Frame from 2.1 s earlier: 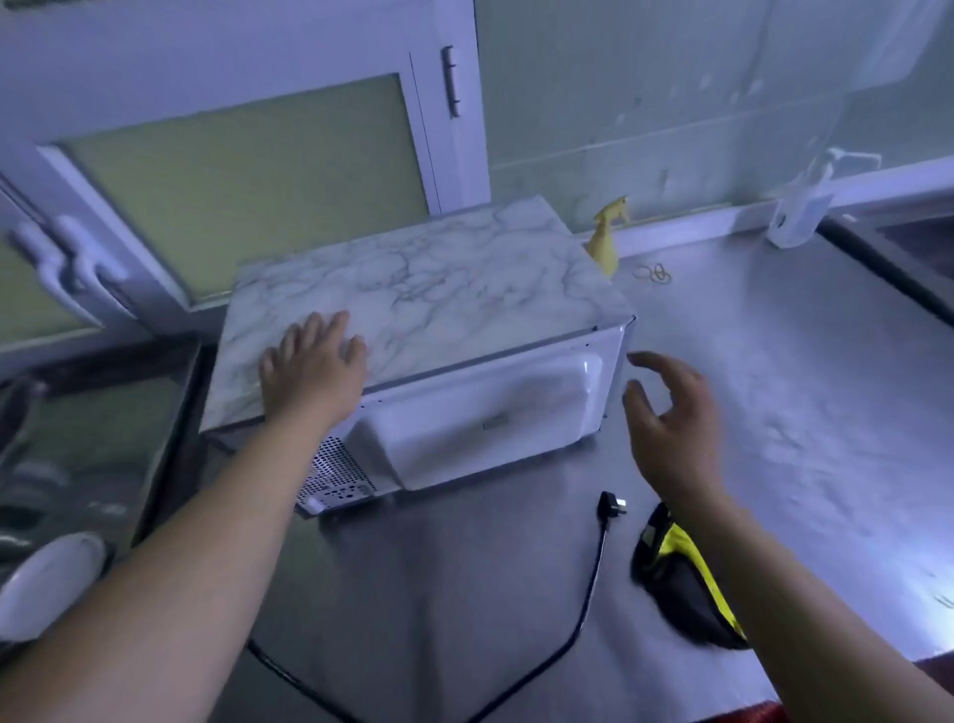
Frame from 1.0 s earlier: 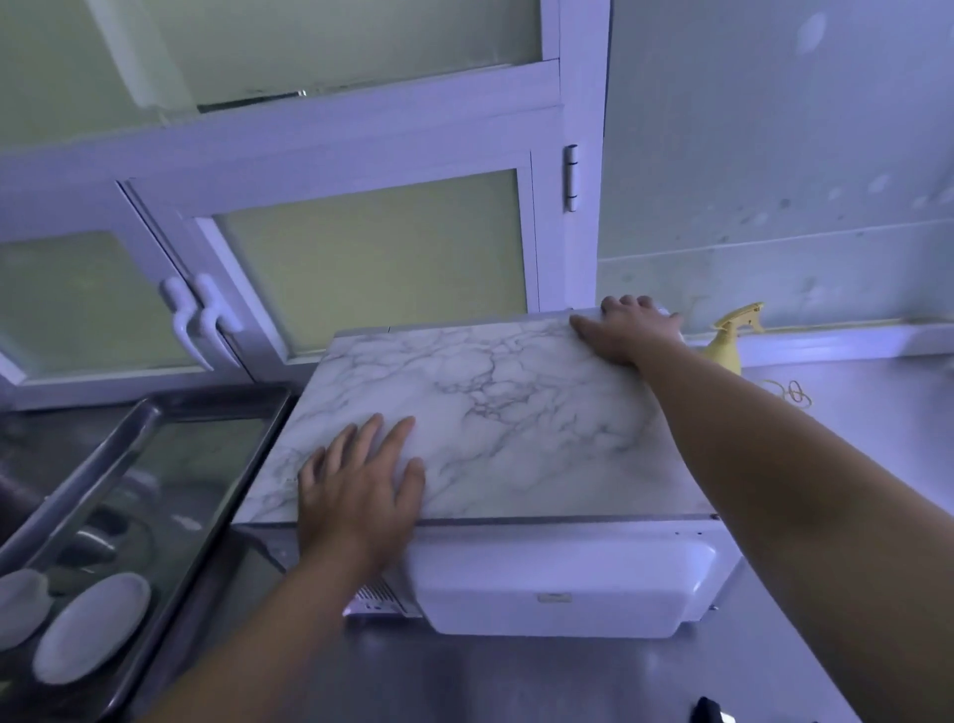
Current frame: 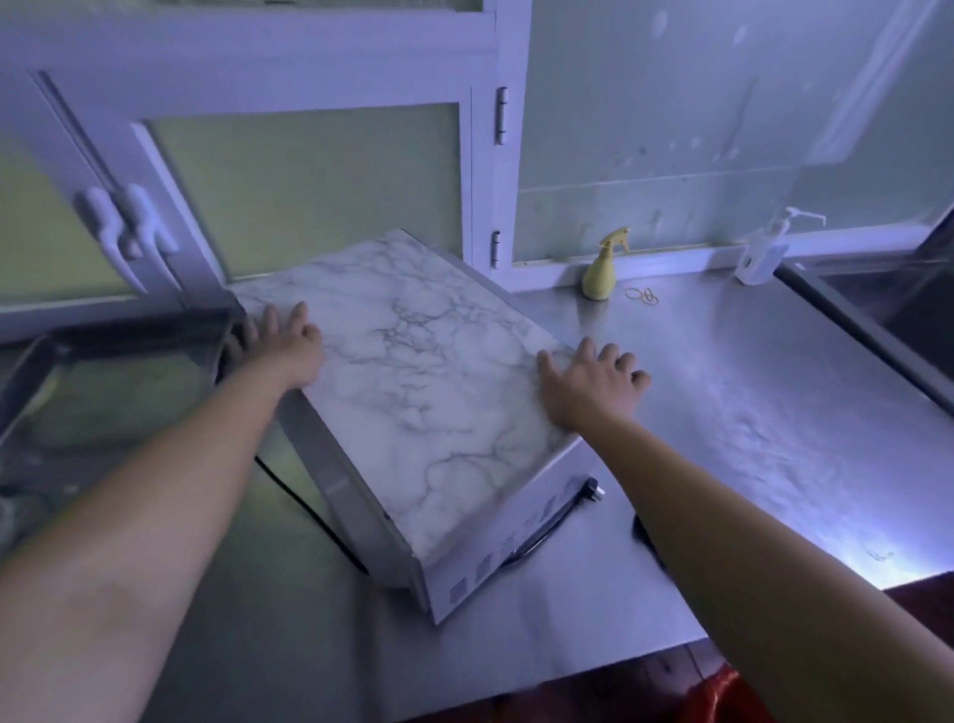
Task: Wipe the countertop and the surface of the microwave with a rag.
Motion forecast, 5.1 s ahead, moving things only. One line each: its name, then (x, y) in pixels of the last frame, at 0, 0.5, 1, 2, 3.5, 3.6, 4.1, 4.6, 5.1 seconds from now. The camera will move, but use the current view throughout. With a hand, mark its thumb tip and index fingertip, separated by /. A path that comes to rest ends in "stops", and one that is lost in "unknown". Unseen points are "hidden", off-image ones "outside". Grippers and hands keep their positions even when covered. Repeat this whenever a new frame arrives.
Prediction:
marble-top microwave: (425, 410) (403, 442) (354, 462) (387, 359) (372, 372) stops
yellow and gray rag: (644, 534) (644, 534) (644, 534) (644, 534) (447, 573) (440, 587) (443, 648) (452, 682) (336, 708)
left hand: (307, 326)/(300, 304) (356, 521)/(300, 464) (162, 566)/(167, 524) (234, 402)/(247, 381) (410, 524)/(410, 508) (382, 545)/(393, 521) (370, 600)/(390, 560) (363, 672)/(394, 617) (230, 679)/(242, 658)
right hand: (548, 351)/(585, 355) (564, 430)/(602, 424) (479, 542)/(530, 506) (479, 388)/(473, 368) (461, 563)/(458, 574) (450, 573)/(445, 582) (440, 613)/(433, 633) (443, 705)/(453, 639) (400, 701)/(407, 690)

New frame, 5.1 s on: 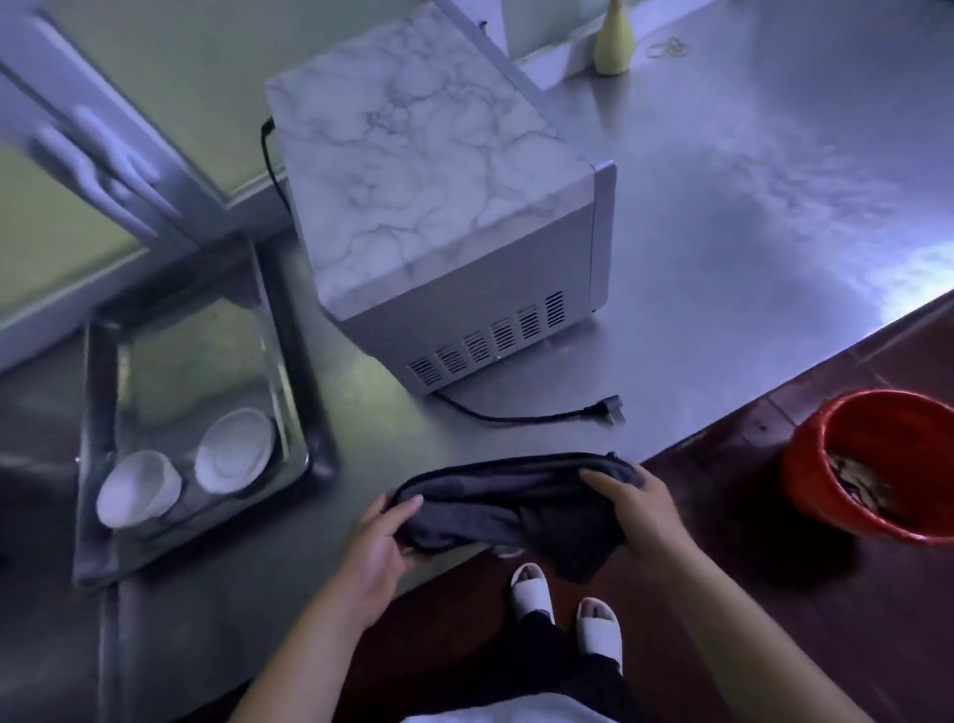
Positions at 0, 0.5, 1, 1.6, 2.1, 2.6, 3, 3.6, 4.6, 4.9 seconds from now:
yellow and gray rag: (514, 507) (442, 512) (427, 518) (407, 507) (337, 541) (382, 490) (397, 504) (420, 528) (588, 183) (566, 189)
left hand: (427, 501)/(428, 486) (396, 546)/(404, 516) (403, 497)/(413, 469) (384, 522)/(376, 475) (317, 550)/(291, 533) (349, 488)/(338, 481) (382, 515)/(367, 482) (424, 511)/(453, 423) (504, 176)/(519, 143) (504, 176)/(519, 137)
right hand: (578, 474)/(579, 466) (474, 482)/(479, 478) (441, 488)/(460, 451) (468, 481)/(454, 477) (421, 520)/(411, 495) (432, 450)/(414, 436) (485, 523)/(470, 493) (432, 456)/(418, 435) (576, 182)/(632, 134) (546, 202)/(592, 172)

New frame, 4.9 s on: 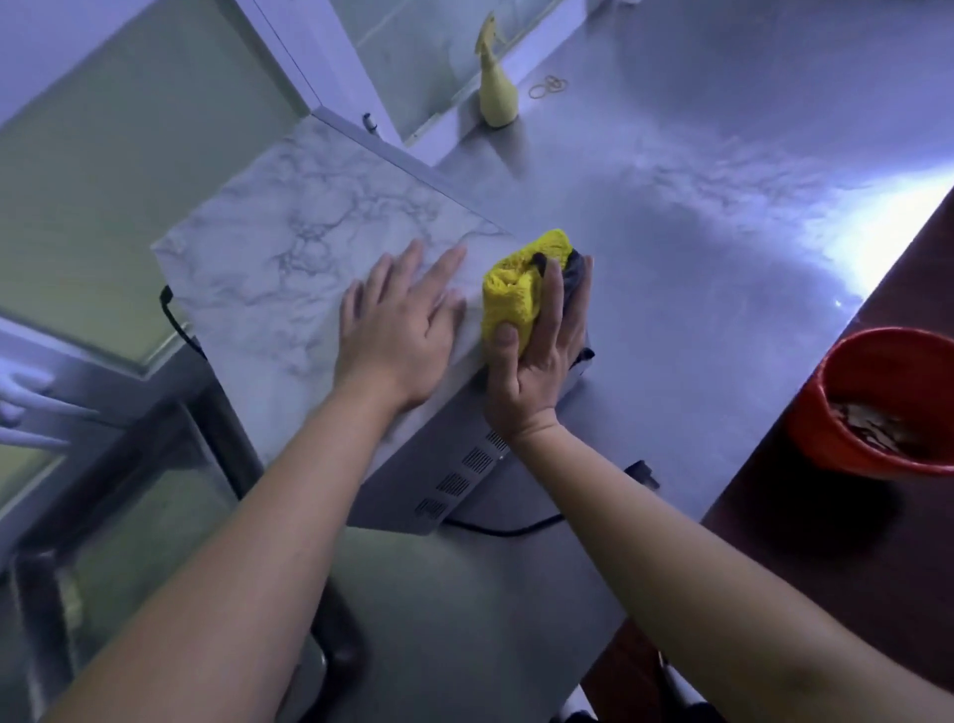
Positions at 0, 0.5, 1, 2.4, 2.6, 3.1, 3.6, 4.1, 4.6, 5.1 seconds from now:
yellow and gray rag: (526, 286) (560, 371) (436, 502) (406, 362) (428, 356) (547, 372) (453, 548) (629, 356) (553, 472) (491, 448)
left hand: (454, 292)/(455, 245) (456, 283)/(459, 238) (453, 281)/(454, 238) (354, 333)/(349, 295) stops
right hand: (513, 313)/(549, 262) (580, 352)/(604, 350) (481, 461)/(482, 478) (405, 374)/(432, 313) (431, 369)/(459, 310) (573, 362)/(585, 352) (481, 494)/(441, 511) (614, 379)/(621, 338) (507, 518)/(505, 483) (502, 479)/(501, 408)

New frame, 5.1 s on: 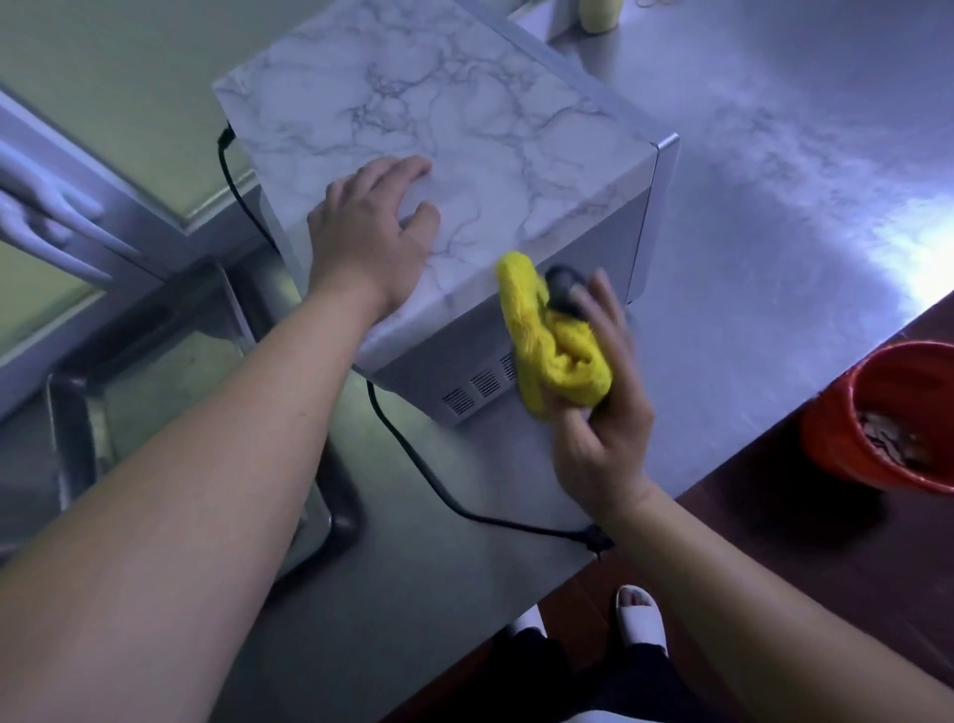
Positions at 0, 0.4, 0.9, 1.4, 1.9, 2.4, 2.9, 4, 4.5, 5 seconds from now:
yellow and gray rag: (549, 340) (504, 273) (490, 314) (451, 417) (530, 422) (450, 346) (469, 403) (641, 443) (729, 348) (750, 329)
left hand: (425, 202)/(423, 163) (425, 204)/(423, 163) (425, 202)/(424, 163) (422, 203)/(426, 165) (423, 201)/(424, 165) (416, 209)/(425, 165) (412, 209)/(425, 168) (412, 208)/(418, 173) (413, 206)/(405, 177) (565, 525)/(570, 492)
right hand: (552, 373)/(568, 301) (429, 313)/(468, 243) (434, 313)/(483, 251) (503, 372)/(513, 383) (598, 363)/(535, 362) (368, 377)/(380, 334) (412, 396)/(470, 371) (646, 409)/(636, 409) (721, 290)/(756, 322) (686, 339)/(683, 348)

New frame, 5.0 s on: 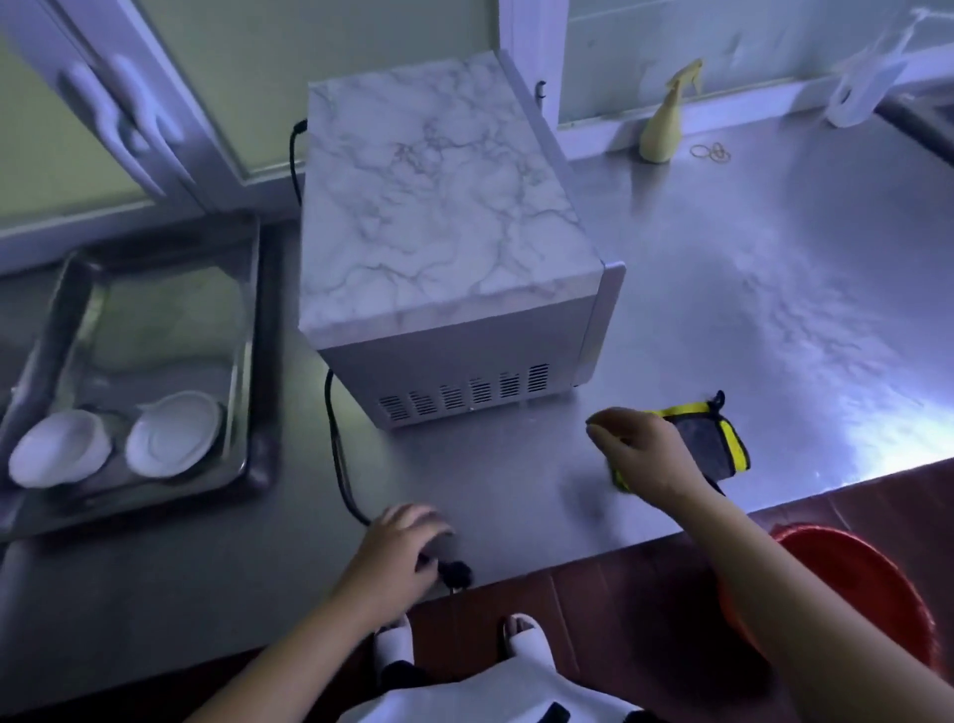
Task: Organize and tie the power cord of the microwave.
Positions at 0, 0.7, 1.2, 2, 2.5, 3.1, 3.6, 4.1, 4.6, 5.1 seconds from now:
marble-top microwave: (450, 246) (450, 246) (450, 246) (451, 239) (404, 246) (358, 247) (362, 250) (378, 253) (414, 276) (431, 293)
black power cord: (341, 477) (279, 355) (268, 350) (136, 371) stops
left hand: (434, 550)/(452, 524) (199, 589)/(215, 575) (85, 614)/(108, 588) (344, 312)/(302, 305) (268, 297)/(253, 308) (337, 275)/(238, 316) (328, 279)/(230, 292) (292, 291)/(255, 284) (223, 276)/(240, 275) (220, 349)/(227, 337)
right hand: (591, 429)/(588, 436) (365, 448)/(358, 467) (288, 446)/(276, 463) (524, 207)/(576, 194) (490, 235)/(535, 258) (470, 172)/(490, 169) (456, 82)/(505, 74) (514, 91)/(541, 86) (600, 164)/(645, 169) (649, 263)/(683, 249)

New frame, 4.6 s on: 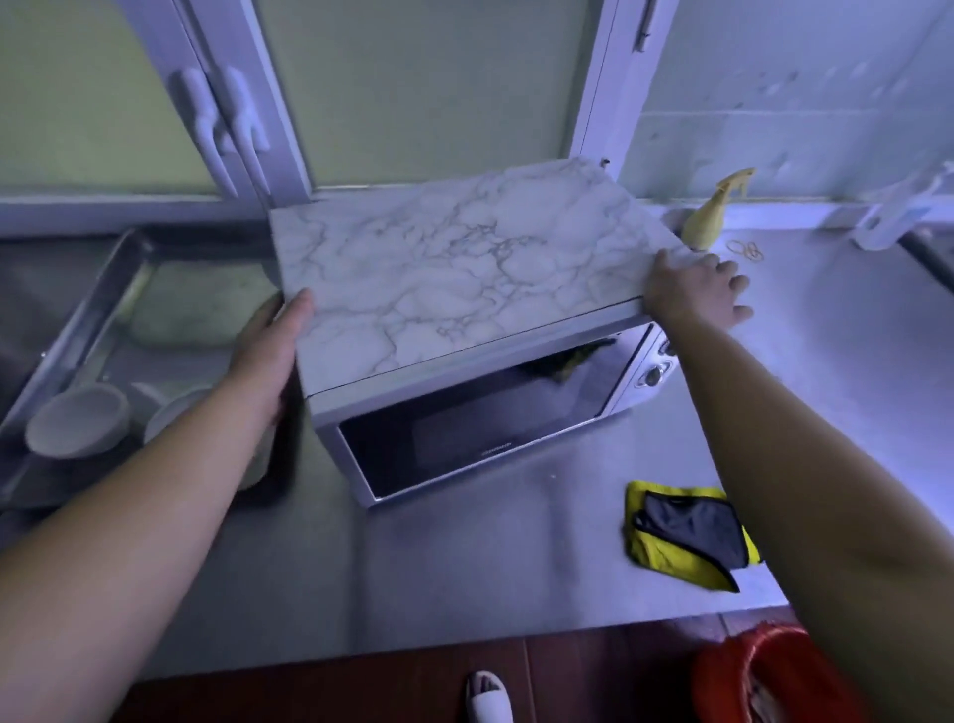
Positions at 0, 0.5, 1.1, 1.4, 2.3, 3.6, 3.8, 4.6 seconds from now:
marble-top microwave: (477, 321) (513, 338) (505, 316) (503, 268) (515, 242) (499, 248) stops
black power cord: (223, 370) (223, 370) (223, 370) (223, 370) (223, 370) (259, 285) (268, 292) (273, 326)
left hand: (312, 292)/(321, 291) (299, 362)/(300, 349) (289, 341)/(302, 335) (305, 280)/(317, 276) (327, 235)/(338, 237) (197, 336)/(218, 336) (224, 348)/(238, 350) (468, 492)/(483, 493)
right hand: (671, 252)/(708, 263) (714, 356)/(743, 346) (628, 348)/(626, 311) (604, 290)/(605, 259) (584, 245)/(589, 223) (369, 257)/(396, 217) (370, 254)/(398, 217) (662, 506)/(681, 491)

